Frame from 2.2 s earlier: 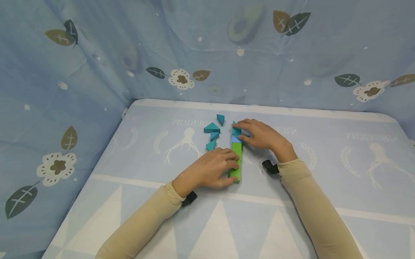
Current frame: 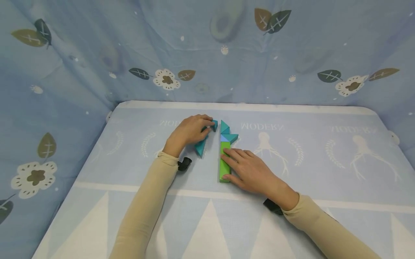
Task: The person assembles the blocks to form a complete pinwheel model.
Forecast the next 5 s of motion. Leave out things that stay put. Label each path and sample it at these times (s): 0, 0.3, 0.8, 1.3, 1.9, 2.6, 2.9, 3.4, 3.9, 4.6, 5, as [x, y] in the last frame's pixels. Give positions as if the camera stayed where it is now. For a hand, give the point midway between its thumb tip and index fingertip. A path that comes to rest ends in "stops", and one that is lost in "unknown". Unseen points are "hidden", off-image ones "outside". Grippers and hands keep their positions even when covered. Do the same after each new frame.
small teal triangular block: [203, 137] [203, 137] [203, 137] [203, 137] [203, 137] [203, 137] [203, 137] [203, 137] [202, 139] [200, 141] [195, 145]
large teal triangular block: [200, 148] [200, 148] [200, 148] [200, 148] [200, 148] [200, 148] [200, 148] [200, 148] [201, 148] [196, 154] [192, 157]
left hand: [211, 127] [213, 129] [215, 132] [215, 135] [215, 135] [215, 135] [214, 130] [204, 139] [204, 145] [200, 152] [196, 156]

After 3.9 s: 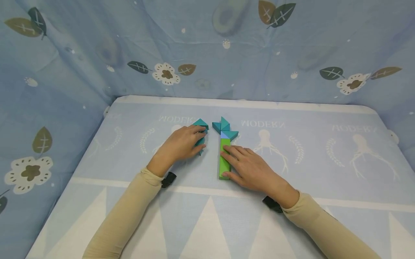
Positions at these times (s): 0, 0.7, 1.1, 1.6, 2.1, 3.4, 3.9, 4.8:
large teal triangular block: [200, 124] [200, 124] [200, 124] [200, 124] [201, 125] [210, 128] [212, 128] [214, 129]
small teal triangular block: [202, 135] [200, 137] [195, 141] stops
large teal triangular block: [200, 144] [196, 149] [192, 152] stops
left hand: [204, 141] [199, 148] [195, 152] [192, 135] [196, 125] [203, 130] [207, 131] [208, 132]

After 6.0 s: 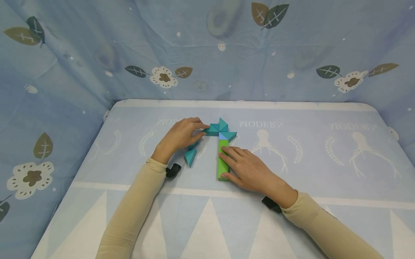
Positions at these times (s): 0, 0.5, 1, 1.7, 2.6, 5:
small teal triangular block: [192, 146] [192, 146] [192, 146] [194, 144] [207, 140] [213, 135]
left hand: [205, 132] [205, 134] [198, 133] [190, 145] [202, 141] [208, 143]

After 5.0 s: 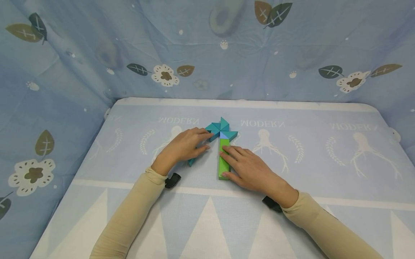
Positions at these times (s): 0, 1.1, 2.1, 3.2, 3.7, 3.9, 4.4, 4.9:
large teal triangular block: [191, 162] [191, 162] [191, 155] [198, 152] [199, 151] [200, 151] [204, 152] [203, 151]
left hand: [209, 142] [204, 136] [186, 159] [195, 157] [194, 154] [193, 159] [199, 161] [199, 160]

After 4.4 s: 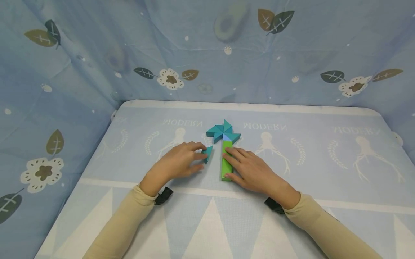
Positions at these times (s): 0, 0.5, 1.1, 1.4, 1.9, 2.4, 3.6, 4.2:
large teal triangular block: [207, 153] [207, 153] [216, 149] [216, 148] [217, 147] [219, 145] [220, 142] [220, 142]
left hand: [203, 163] [202, 162] [211, 161] [212, 161] [213, 161] [215, 159] [218, 156] [218, 156]

